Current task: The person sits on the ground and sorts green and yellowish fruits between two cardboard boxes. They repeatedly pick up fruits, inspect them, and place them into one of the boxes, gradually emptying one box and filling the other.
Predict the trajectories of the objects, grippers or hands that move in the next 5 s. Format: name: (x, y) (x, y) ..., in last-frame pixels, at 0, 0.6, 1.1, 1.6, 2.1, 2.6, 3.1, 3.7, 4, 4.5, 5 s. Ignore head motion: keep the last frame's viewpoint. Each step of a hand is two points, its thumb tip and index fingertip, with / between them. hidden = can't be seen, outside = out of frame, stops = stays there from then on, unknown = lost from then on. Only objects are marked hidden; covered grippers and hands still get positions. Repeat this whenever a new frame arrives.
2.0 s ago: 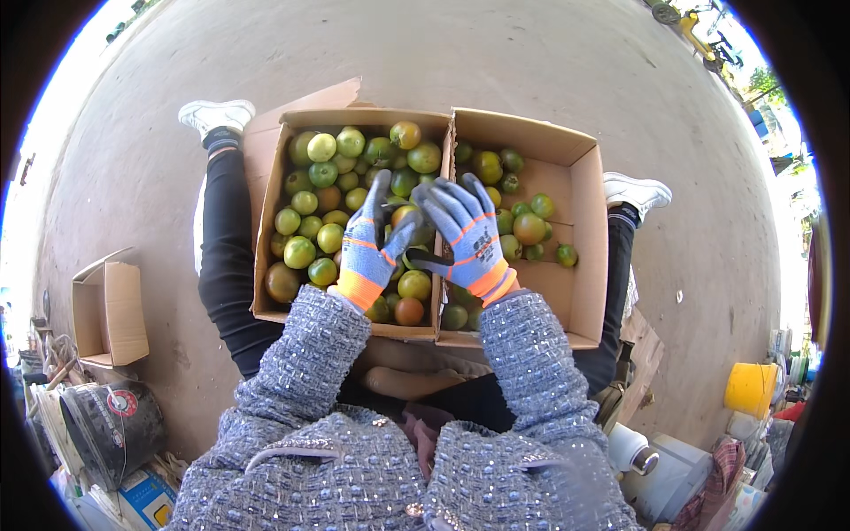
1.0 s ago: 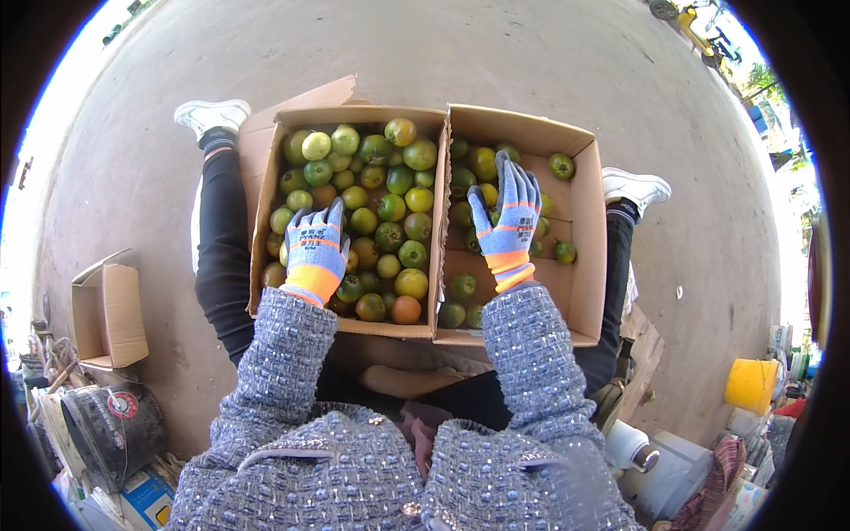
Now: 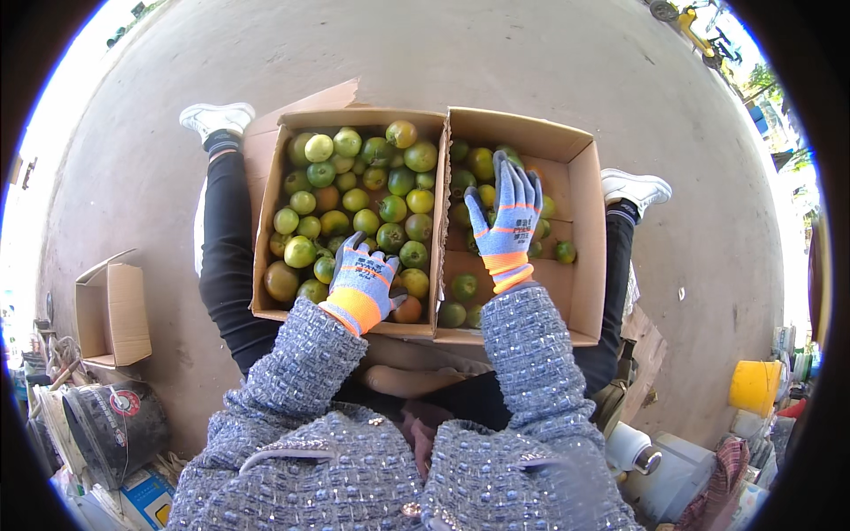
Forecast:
yellow-green tomato: (463, 206) (512, 172) stops
green tomato: (369, 246) (412, 223) hidden hidden hidden hidden hidden hidden hidden hidden hidden
yellow-green tomato: (299, 252) (299, 252) (331, 252) (361, 252) (516, 185) (556, 219) stops
light green tomato: hidden hidden hidden hidden hidden (373, 250) (548, 167) stops
green tomato: hidden hidden hidden hidden hidden hidden hidden (391, 241) (426, 208) (529, 195) (529, 195)
orange tomato: (408, 309) (408, 309) (408, 309) (408, 309) (408, 309) (408, 309) (408, 309) (408, 309) (408, 309) (409, 272) (410, 240)
left hand: (398, 301)/(389, 263) (397, 229)/(392, 192) (346, 279)/(343, 246) (359, 245)/(350, 205) (366, 287)/(365, 243) (365, 247)/(354, 213) (372, 307)/(346, 286) (374, 241)/(382, 232) (412, 272)/(395, 257) (405, 293)/(384, 293) (382, 243)/(396, 237)
right hand: (471, 191)/(505, 155) (413, 252)/(415, 195) (467, 193)/(504, 154) (425, 236)/(444, 175) (489, 177)/(541, 151) (415, 251)/(424, 191) (518, 170)/(578, 156) (396, 284)/(388, 216) (421, 235)/(437, 178) (433, 220)/(455, 169) (402, 267)/(398, 210)

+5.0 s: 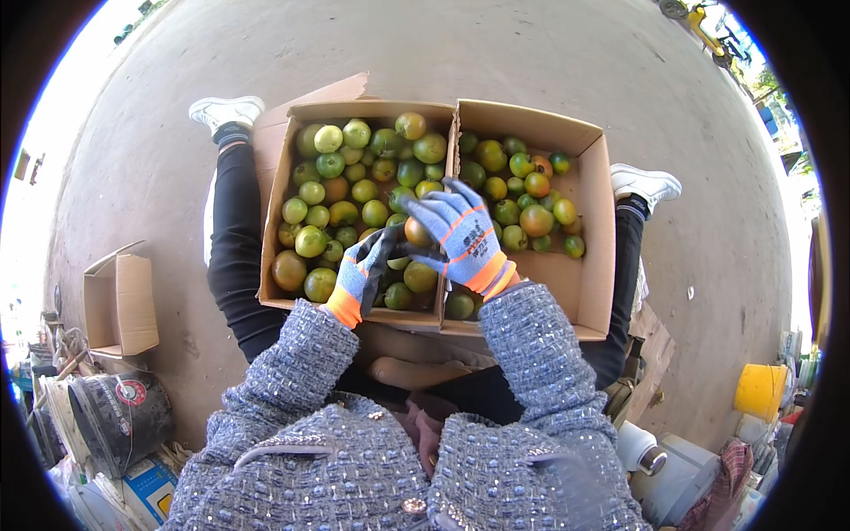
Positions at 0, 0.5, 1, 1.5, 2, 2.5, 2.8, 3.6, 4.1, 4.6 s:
orange tomato: (418, 231) (572, 182) stops
light green tomato: (309, 242) (322, 239) (333, 237) (533, 233) (565, 301) hidden hidden hidden hidden hidden
left hand: (390, 233)/(404, 228) (354, 246)/(346, 208) (345, 245)/(317, 199) (354, 232)/(359, 196) (383, 249)/(369, 221) (362, 199)/(337, 164) (350, 200)/(325, 173) (413, 252)/(410, 248) (353, 221)/(403, 206) (373, 219)/(387, 198)
right hand: (409, 258)/(406, 201) (488, 179)/(520, 145) (460, 203)/(481, 160) (513, 222)/(560, 198) (469, 243)/(492, 203) (524, 248)/(569, 228) (504, 248)/(539, 220) (411, 292)/(417, 245) (390, 309)/(394, 259) (396, 296)/(403, 256)

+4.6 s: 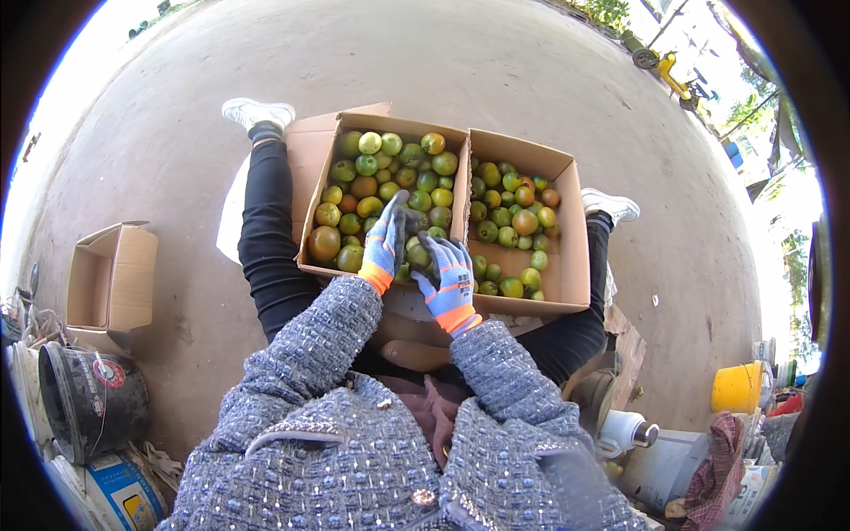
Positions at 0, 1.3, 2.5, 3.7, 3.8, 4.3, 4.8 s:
dark green tomato: (418, 252) (444, 257) hidden hidden hidden hidden hidden
large green tomato: (351, 259) (351, 259) (521, 241) hidden hidden hidden hidden
large brownish tomato: (324, 243) (324, 243) hidden (534, 247) (544, 257) hidden hidden
yellowish tomato: (327, 214) (327, 214) (327, 214) hidden hidden (448, 272) (544, 262)
left hand: (398, 210)/(406, 197) (441, 251)/(445, 254) (400, 241)/(384, 208) (330, 223)/(332, 205) (330, 220)/(329, 205) (445, 263)/(438, 265) (344, 198)/(349, 181)
right hand: (413, 276)/(424, 237) (436, 275)/(447, 231) (499, 245)/(550, 230) (532, 252)/(517, 242) (519, 248)/(508, 236) (432, 290)/(442, 245) (540, 252)/(507, 236)

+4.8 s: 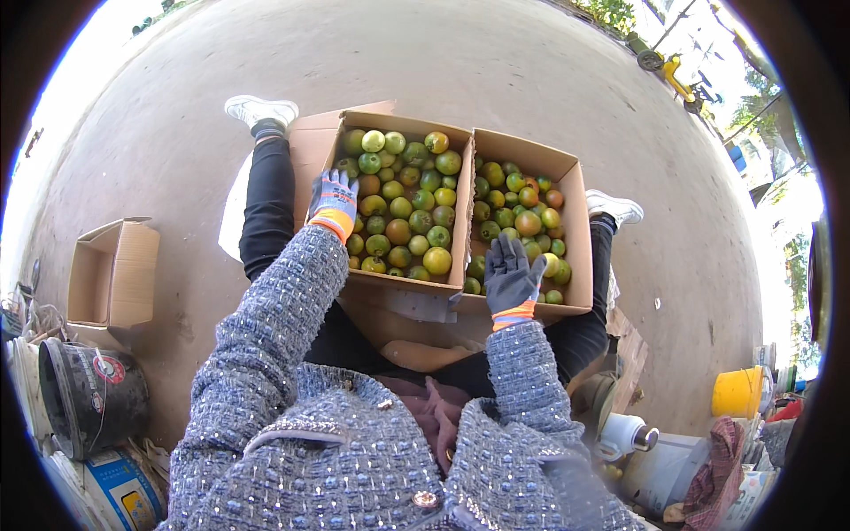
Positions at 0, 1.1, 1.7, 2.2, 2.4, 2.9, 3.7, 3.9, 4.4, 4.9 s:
green tomato: (346, 170) (346, 170) (391, 179) (437, 191) (531, 172) hidden hidden hidden hidden hidden
pale green tomato: (373, 141) (373, 141) (373, 141) (389, 152) (395, 156) (410, 168) hidden hidden hidden hidden
pale green tomato: (394, 142) (394, 142) (394, 142) (394, 142) (394, 142) (394, 142) (395, 148) (444, 171) (553, 211) hidden
left hand: (349, 196)/(354, 179) (439, 240)/(431, 232) (391, 174)/(360, 168) (431, 195)/(425, 191) (400, 199)/(388, 165) (408, 177)/(402, 160) (401, 166)/(390, 136) (443, 195)/(436, 166) (427, 189)/(417, 152) (432, 191)/(436, 186)
right hand: (545, 255)/(512, 238) (555, 245)/(565, 237) (445, 208)/(466, 176) (429, 207)/(433, 164) (512, 175)/(551, 161) (432, 206)/(446, 164) (468, 189)/(491, 162) (433, 213)/(453, 165) (566, 231)/(544, 200) (435, 214)/(449, 166)

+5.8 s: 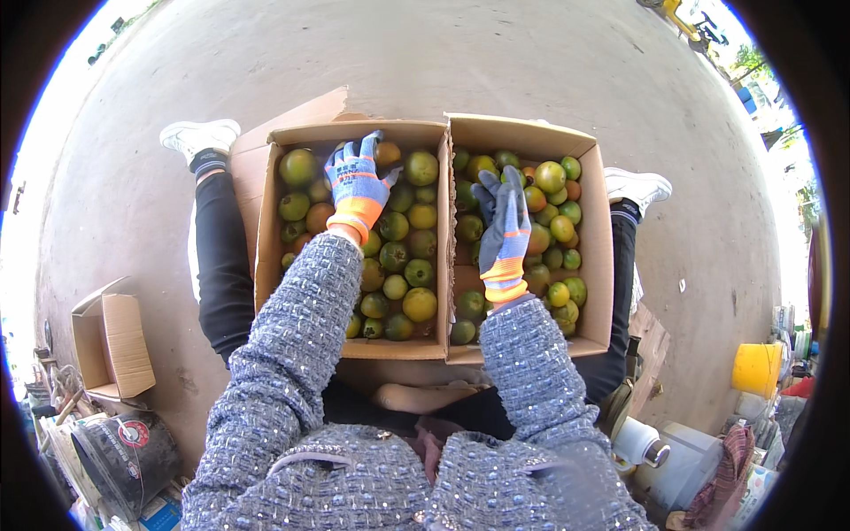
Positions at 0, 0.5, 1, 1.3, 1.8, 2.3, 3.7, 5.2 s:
yellow-orange tomato: (385, 154) (446, 198) (579, 192) stops
large green tomato: (421, 167) (421, 167) (414, 176) (426, 211) (571, 207) (561, 200) stops
pale green tomato: hidden hidden hidden (349, 184) (391, 200) (432, 217) hidden hidden
left hand: (393, 170)/(377, 136) (407, 182)/(398, 161) (425, 181)/(405, 165) (406, 211)/(410, 193) (361, 194)/(348, 161) (408, 209)/(397, 170) (321, 183)/(302, 143) (312, 222)/(296, 183)
right hand: (510, 189)/(507, 168) (432, 221)/(459, 168) (511, 187)/(515, 165) (418, 240)/(427, 186) (558, 205)/(527, 181) (427, 235)/(437, 189) (512, 191)/(529, 176) (449, 208)/(465, 169)

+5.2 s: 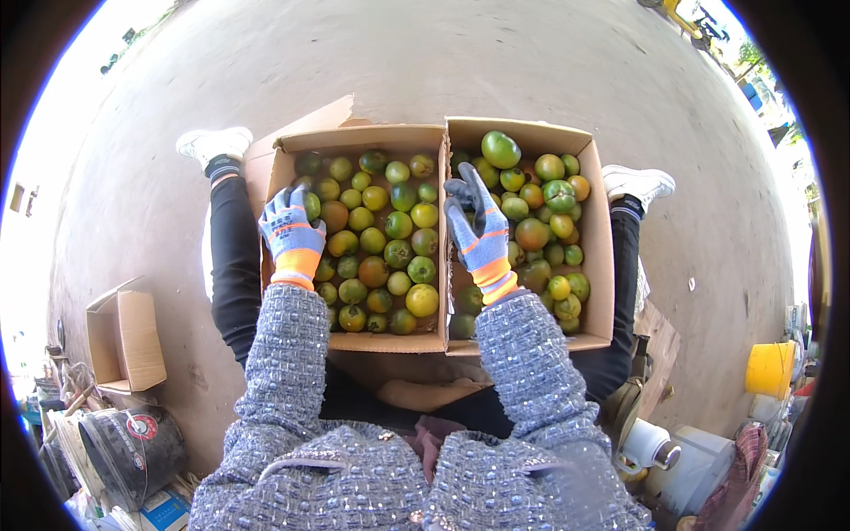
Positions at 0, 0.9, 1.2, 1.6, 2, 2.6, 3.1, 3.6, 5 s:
green tomato: (307, 206) (466, 170) stops
orange-green tomato: (333, 215) (333, 215) (346, 218) (364, 221) hidden hidden hidden hidden hidden
yellow-green tomato: (422, 300) (422, 300) (422, 300) (422, 300) (422, 300) (422, 300) hidden hidden (500, 245)
green tomato: hidden hidden hidden hidden hidden (419, 259) (439, 272) hidden hidden
left hand: (321, 223)/(305, 185) (384, 225)/(368, 195) (344, 222)/(312, 193) (365, 215)/(343, 191) (416, 244)/(407, 210) (424, 259)/(415, 228) (420, 275)/(417, 252) (432, 308)/(434, 263) (425, 269)/(403, 256)
right hand: (449, 206)/(463, 168) (496, 191)/(508, 171) (483, 191)/(490, 173) (419, 242)/(437, 186) (465, 238)/(469, 205) (425, 297)/(428, 247) (429, 290)/(440, 246) (490, 257)/(518, 231) (457, 299)/(478, 259)

